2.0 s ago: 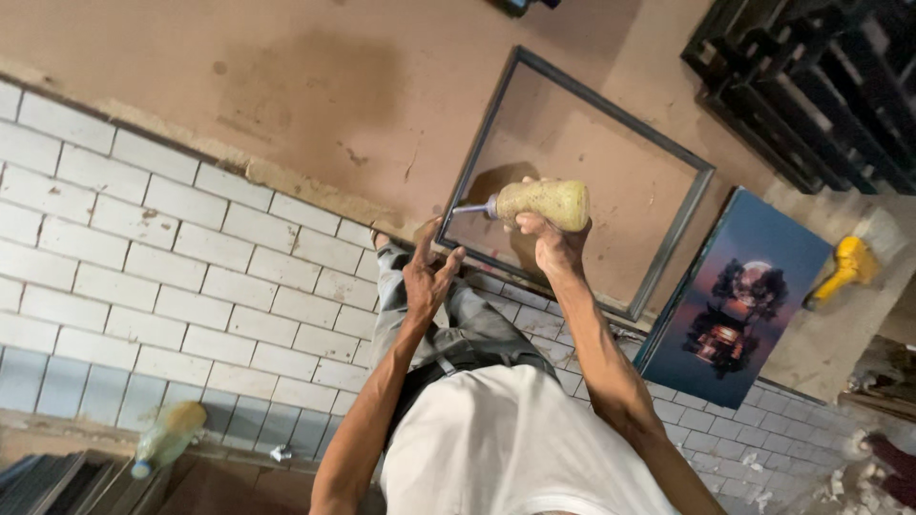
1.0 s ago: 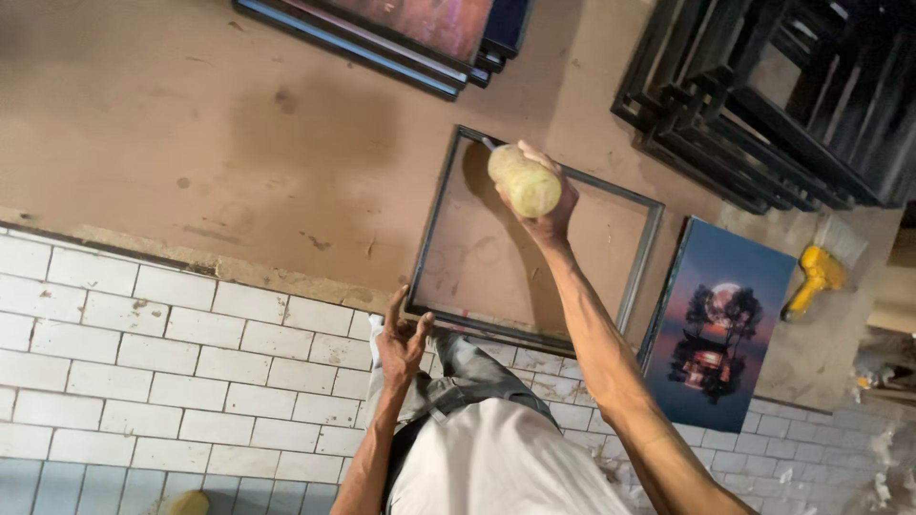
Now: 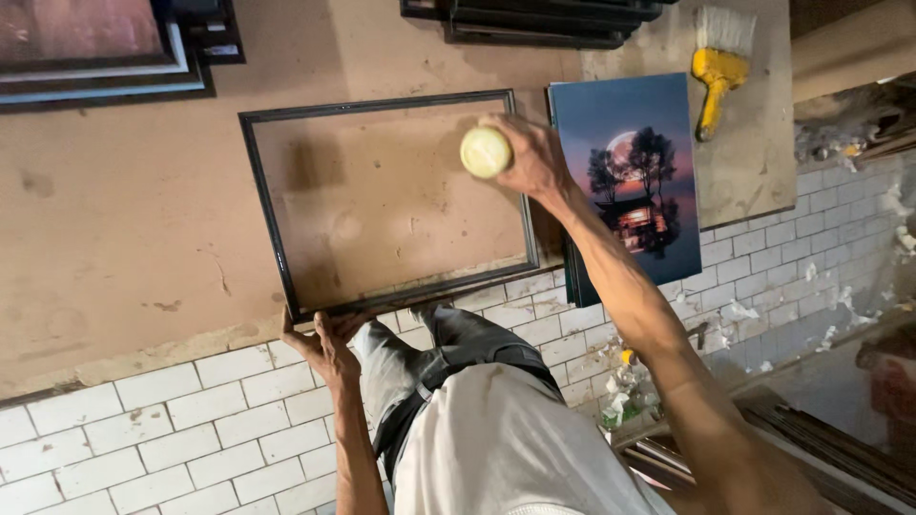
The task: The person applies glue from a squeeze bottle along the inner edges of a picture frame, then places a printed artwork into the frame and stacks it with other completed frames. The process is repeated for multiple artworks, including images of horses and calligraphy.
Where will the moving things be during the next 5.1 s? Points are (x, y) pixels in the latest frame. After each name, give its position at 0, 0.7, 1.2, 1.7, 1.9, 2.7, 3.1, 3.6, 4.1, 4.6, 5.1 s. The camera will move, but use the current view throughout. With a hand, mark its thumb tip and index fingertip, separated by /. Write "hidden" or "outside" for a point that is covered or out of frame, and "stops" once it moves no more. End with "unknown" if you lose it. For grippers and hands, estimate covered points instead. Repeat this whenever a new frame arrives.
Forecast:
glue squeeze bottle: (487, 150) (521, 263) (311, 252) (437, 246) (528, 233) (529, 62) (535, 69) stops
moonlit trees print: (627, 186) (627, 186) (627, 186) (627, 186) (627, 186) (627, 186) (627, 186) (627, 186) (609, 187) stops
left hand: (318, 315)/(291, 304) (320, 316)/(290, 311) (302, 326)/(302, 316) (299, 341)/(299, 311) (307, 339)/(292, 319) (382, 314)/(370, 306) (391, 308)/(375, 291) (553, 285)/(560, 256) (597, 299)/(597, 236) (610, 278)/(597, 226) (613, 277)/(601, 224)
right hand: (478, 167)/(484, 124) (519, 284)/(515, 245) (322, 283)/(311, 231) (430, 267)/(425, 244) (517, 254)/(518, 232) (555, 32)/(485, 38) (592, 97)/(550, 100) (676, 112)/(683, 101) (667, 55)/(687, 69) (673, 47)/(689, 60) (553, 78)/(564, 58)

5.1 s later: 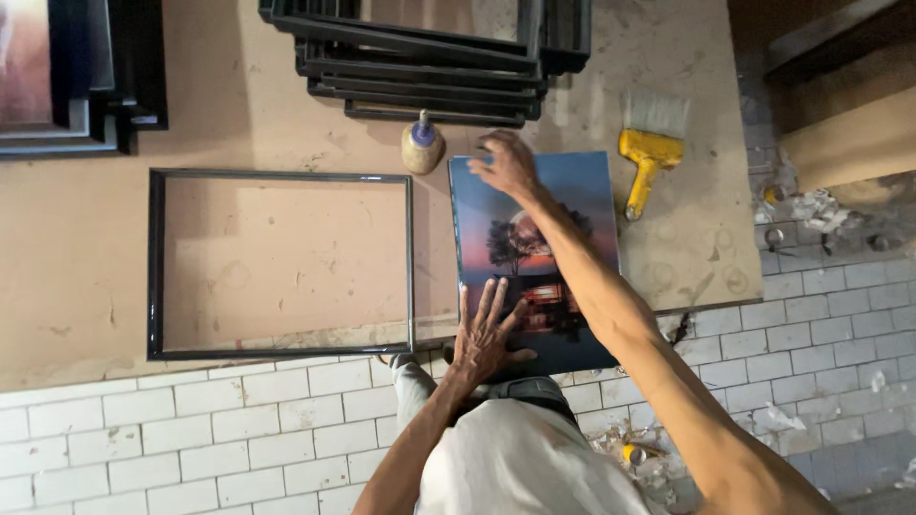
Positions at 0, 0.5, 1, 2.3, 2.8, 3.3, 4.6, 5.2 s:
moonlit trees print: (537, 265) (538, 264) (539, 260) (275, 302) (314, 293) (306, 271) (295, 265) (283, 264)
left hand: (534, 357)/(523, 299) (537, 351)/(524, 296) (536, 346)/(524, 294) (198, 376)/(206, 371) (183, 353)/(180, 341) (181, 330)/(167, 317) (218, 343)/(178, 322) (332, 355)/(322, 311)
right hand: (463, 155)/(476, 137) (442, 154)/(460, 151) (432, 149)/(458, 146) (414, 347)/(430, 330) (438, 323)/(457, 289) (431, 297)/(446, 265) (419, 291)/(442, 245) (346, 228)/(358, 162)

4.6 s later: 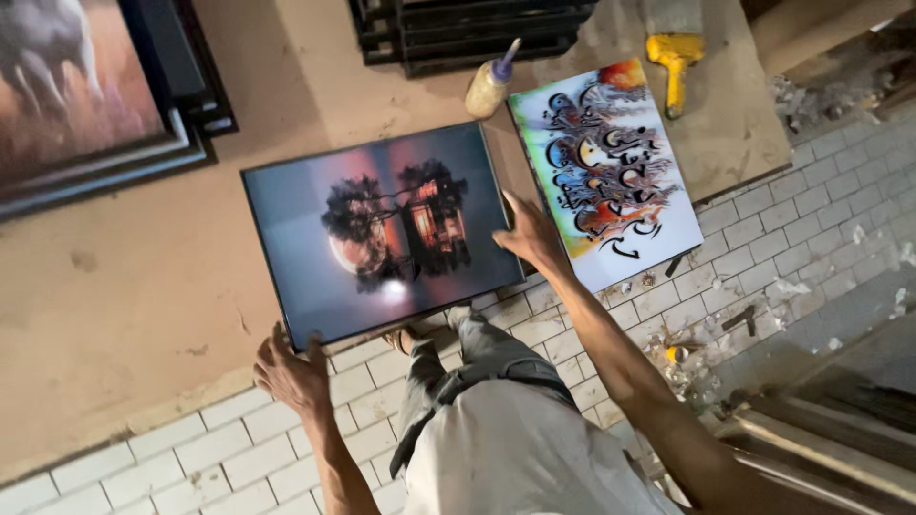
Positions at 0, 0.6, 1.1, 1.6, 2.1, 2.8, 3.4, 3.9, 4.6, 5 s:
glue squeeze bottle: (488, 87) (488, 87) (488, 87) (488, 87) (488, 87) (488, 87) (488, 87) (509, 99) (648, 189) (603, 181)
black picture frame: (384, 235) (379, 233) (387, 227) (331, 230) outside outside outside stops
moonlit trees print: (384, 235) (378, 233) (386, 225) (337, 229) outside outside outside stops
black picture frame: hidden hidden hidden hidden hidden hidden outside outside (382, 81) (382, 85)
left hand: (325, 330)/(285, 318) (436, 311)/(418, 271) (303, 270)/(265, 274) (183, 318)/(183, 303) outside outside (357, 40)/outside (419, 14)/outside (381, 245)/(317, 253) (383, 227)/(310, 228)
right hand: (494, 234)/(504, 186) (420, 189)/(416, 122) (473, 251)/(502, 214) (474, 243)/(472, 215) (165, 20)/(170, 16) outside (517, 109)/(466, 97) (531, 91)/(504, 87) (672, 212)/(624, 181) (616, 204)/(582, 169)

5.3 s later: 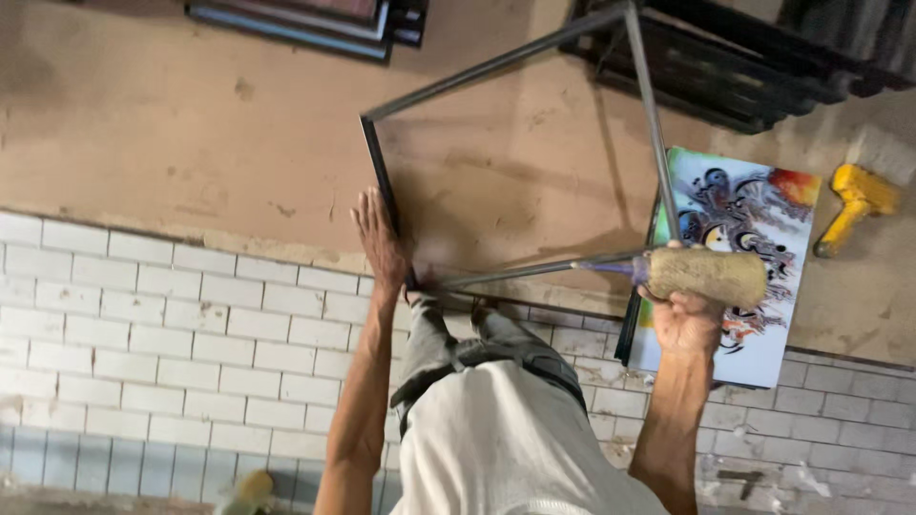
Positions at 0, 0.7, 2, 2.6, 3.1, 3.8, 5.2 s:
glue squeeze bottle: (698, 275) (495, 210) (439, 217) (443, 120) (427, 79) (629, 125) (588, 253)
black picture frame: (522, 164) (459, 185) (447, 177) (450, 174) (446, 173) (467, 181) (466, 187)
left hand: (411, 215)/(375, 183) (382, 185)/(366, 149) (410, 269)/(369, 221) (406, 270)/(370, 227) (402, 269)/(365, 223) (398, 273)/(365, 222) (403, 278)/(362, 230)
right hand: (675, 301)/(690, 251) (498, 230)/(490, 191) (431, 239)/(440, 196) (432, 137)/(441, 105) (406, 98)/(429, 52) (601, 133)/(631, 105) (572, 280)/(586, 240)

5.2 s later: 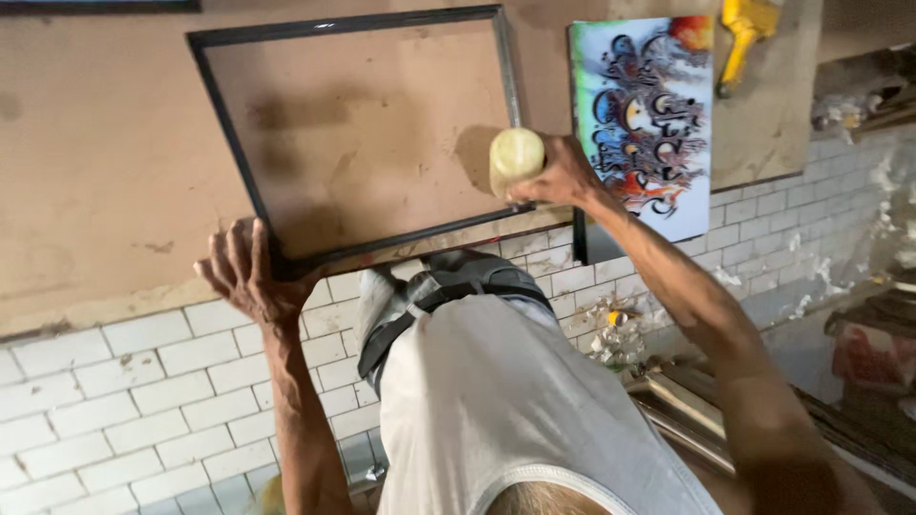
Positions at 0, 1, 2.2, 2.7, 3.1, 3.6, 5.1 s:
glue squeeze bottle: (515, 162) (515, 166) (434, 16) (569, 68) outside outside outside
colorful calligraphy print with green edge: (643, 136) (643, 136) (643, 136) (643, 136) (643, 136) (643, 136) (625, 145)
left hand: (333, 257)/(261, 221) (329, 255)/(256, 222) (322, 254)/(249, 214) (335, 250)/(290, 209) (383, 237)/(388, 230) (421, 244)/(415, 214) (616, 204)/(619, 183)
right hand: (508, 196)/(509, 148) (503, 193)/(501, 163) (427, 44)/outside (556, 88)/(548, 61) outside (621, 93)/(605, 92) outside/(734, 1)

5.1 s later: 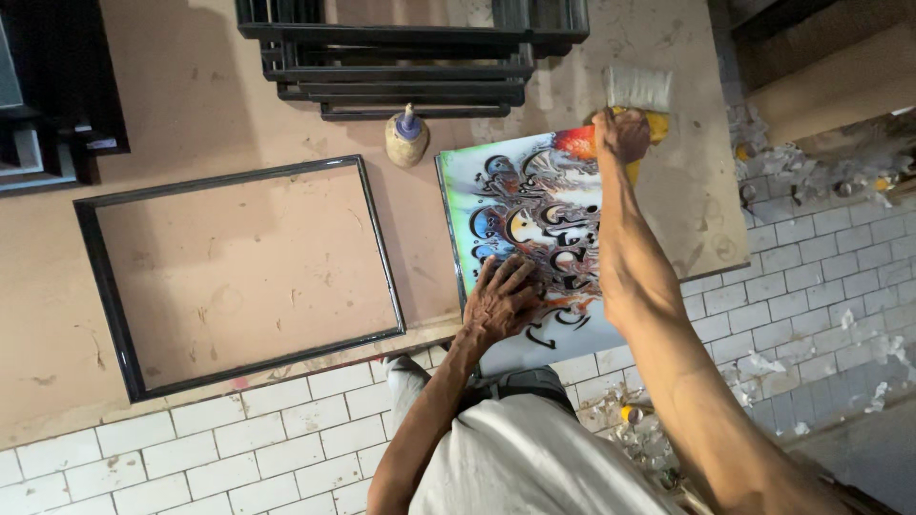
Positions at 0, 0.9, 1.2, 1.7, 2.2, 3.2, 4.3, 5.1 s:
black picture frame: (240, 276) (240, 276) (240, 276) (240, 276) (240, 276) (242, 275) (262, 259) (239, 271)
colorful calligraphy print with green edge: (537, 250) (515, 253) (319, 254) (301, 281) (276, 253) (264, 267) (287, 251) (261, 264)
left hand: (536, 310)/(537, 288) (422, 272)/(422, 264) (221, 348)/(232, 323) (176, 379)/(179, 357) (173, 330)/(144, 318) (178, 345)/(143, 330) (185, 369)/(177, 355) (173, 297)/(104, 261)
right hand: (598, 97)/(619, 114) (663, 127)/(691, 108) (552, 306)/(558, 305) (439, 298)/(453, 265) (407, 257)/(419, 225) (393, 267)/(408, 234) (428, 288)/(444, 255) (379, 228)/(383, 167)

